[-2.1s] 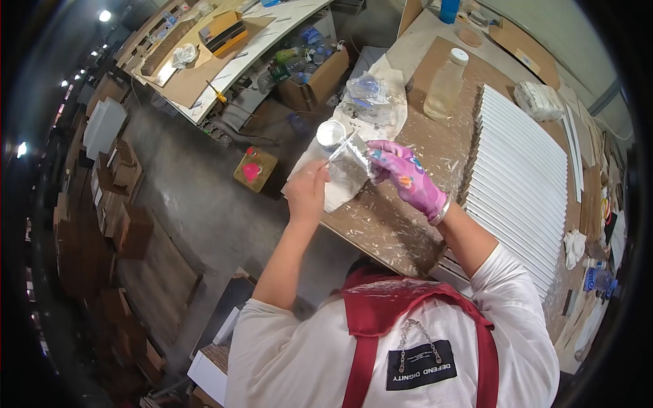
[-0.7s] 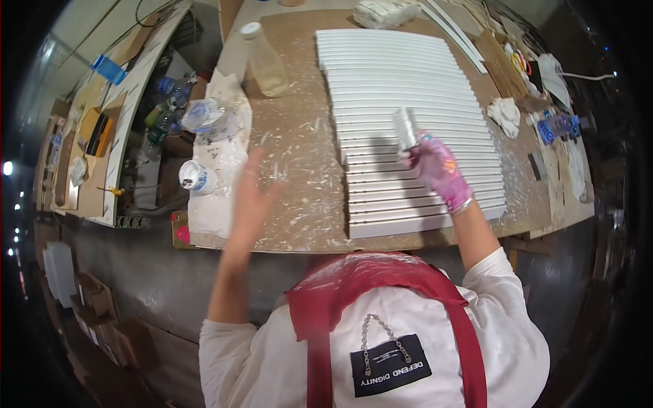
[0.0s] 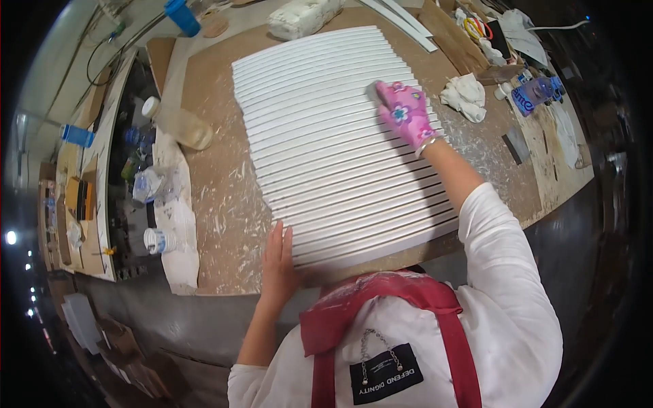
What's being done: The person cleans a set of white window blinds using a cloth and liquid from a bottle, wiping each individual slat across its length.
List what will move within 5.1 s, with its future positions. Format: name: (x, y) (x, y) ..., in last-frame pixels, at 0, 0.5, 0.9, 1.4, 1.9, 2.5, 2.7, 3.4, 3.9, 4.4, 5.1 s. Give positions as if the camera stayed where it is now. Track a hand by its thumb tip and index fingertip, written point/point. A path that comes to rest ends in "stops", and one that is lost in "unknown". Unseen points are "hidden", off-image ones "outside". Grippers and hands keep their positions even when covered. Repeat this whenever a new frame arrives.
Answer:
small flat metal scraper: (374, 94) (395, 99) (380, 120) (438, 113) (428, 136) (438, 140) (377, 148) (393, 160) (468, 160) (430, 179) (484, 198)
left hand: (309, 270)/(288, 230) (310, 273)/(288, 233) (304, 271)/(268, 238) (305, 273)/(270, 245) (306, 271)/(275, 242) (301, 271)/(269, 246) stops
right hand: (391, 101)/(381, 90) (405, 114)/(401, 98) (390, 132)/(386, 130) (440, 122)/(441, 105) (438, 141)/(432, 132) (446, 156)/(447, 138) (387, 164)/(383, 158) (399, 169)/(400, 167) (470, 163)/(471, 154) (438, 191)/(439, 192) (487, 201)/(492, 187)

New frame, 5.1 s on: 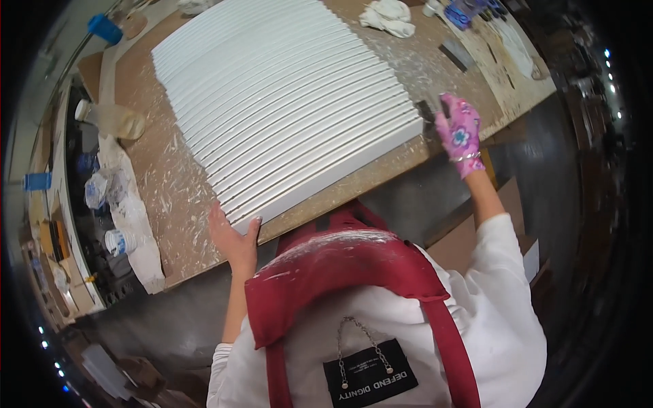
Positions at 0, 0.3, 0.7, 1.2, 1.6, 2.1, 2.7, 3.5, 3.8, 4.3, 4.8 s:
small flat metal scraper: (436, 106) (292, 163) (255, 177) (229, 184) (223, 201) (208, 190) (230, 140) (207, 175) (224, 149) (304, 93) (384, 69)
left hand: (256, 217)/(218, 201) (262, 220)/(220, 201) (267, 219)/(227, 205) (260, 221)/(235, 208) (259, 222)/(235, 208) (262, 224)/(237, 209) (262, 225)/(236, 211) (261, 225)/(235, 211) (260, 227)/(233, 211) stops
right hand: (440, 108)/(442, 94) (324, 167)/(311, 155) (284, 182)/(262, 176) (250, 180)/(240, 177) (247, 198)/(231, 194) (236, 191)/(218, 183) (250, 146)/(232, 134) (226, 167)/(214, 168) (248, 159)/(233, 147) (318, 103)/(311, 95) (390, 85)/(388, 65)

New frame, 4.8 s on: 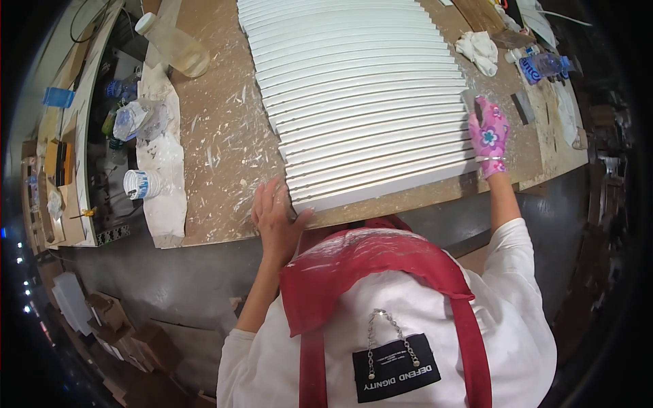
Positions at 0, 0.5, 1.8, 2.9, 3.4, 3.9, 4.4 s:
small flat metal scraper: (470, 101) (416, 99) (313, 118) (348, 46) (275, 71) (386, 29) (424, 49)
left hand: (308, 214)/(285, 188) (304, 213)/(282, 188) (232, 93)/(222, 83) (237, 75)/(228, 62) (240, 72)/(231, 60) (234, 72)/(227, 62) (231, 57)/(224, 48)
right hand: (470, 116)/(475, 99) (432, 120)/(431, 110) (334, 126)/(322, 118) (365, 56)/(358, 42) (297, 77)/(290, 71) (396, 39)/(390, 36) (436, 64)/(435, 49)

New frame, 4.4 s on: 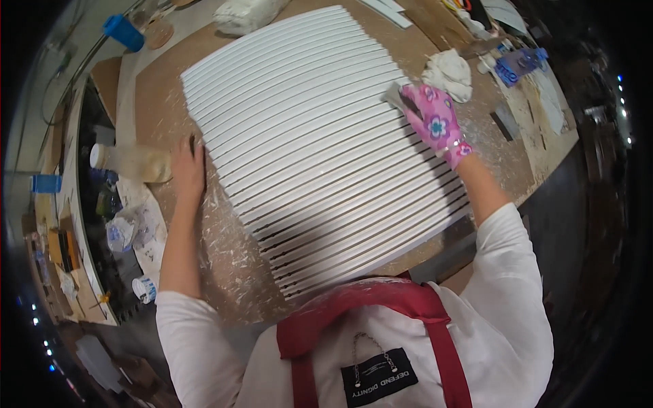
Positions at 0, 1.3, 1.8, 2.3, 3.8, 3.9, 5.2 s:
small flat metal scraper: (395, 96) hidden hidden hidden (224, 171) (219, 171) (363, 29)
left hand: (198, 145)/(190, 134) (229, 221)/(231, 225) (313, 315)/(311, 303) (206, 223)/(206, 218) (213, 158)/(206, 143) stops
right hand: (409, 110)/(407, 93) (299, 84)/(297, 74) (303, 75)/(296, 75) (267, 136)/(244, 128) (250, 138)/(251, 136) (241, 151)/(241, 150) (355, 35)/(355, 34)

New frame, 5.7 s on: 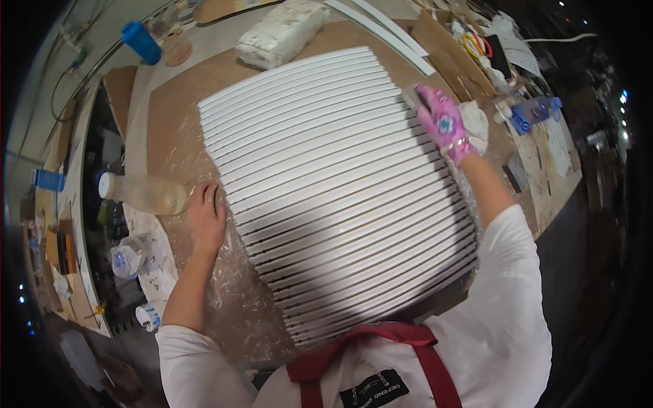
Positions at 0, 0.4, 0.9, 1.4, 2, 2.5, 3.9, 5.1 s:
small flat metal scraper: (411, 96) (242, 159) (205, 146) (208, 123) (358, 89) (205, 120) (219, 94) (363, 51)
right hand: (421, 110)/(420, 94) (274, 139)/(262, 131) (218, 130)/(210, 129) (224, 126)/(221, 123) (365, 100)/(365, 96) (225, 128)/(219, 116) (232, 88)/(231, 87) (371, 52)/(376, 46)

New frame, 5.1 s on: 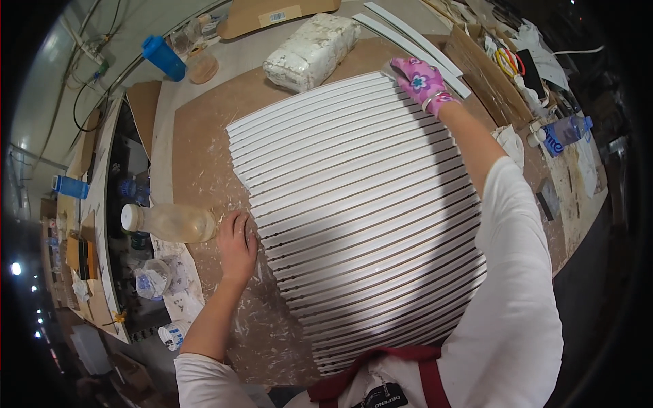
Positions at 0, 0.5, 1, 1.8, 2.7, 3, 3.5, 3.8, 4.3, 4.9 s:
small flat metal scraper: (391, 69) hidden hidden (442, 96) (310, 109) (394, 85) (456, 81) (428, 77) (295, 106) (398, 69)
left hand: (250, 235)/(244, 214) (252, 234)/(247, 216) (270, 220)/(256, 203) (253, 232)/(247, 212) (241, 184)/(232, 169) (246, 185)/(240, 169) (242, 186)/(236, 172) (245, 182)/(241, 167) (241, 180)/(236, 167) (239, 175)/(235, 164)
right hand: (400, 70)/(404, 64) (412, 77)/(415, 75) unknown

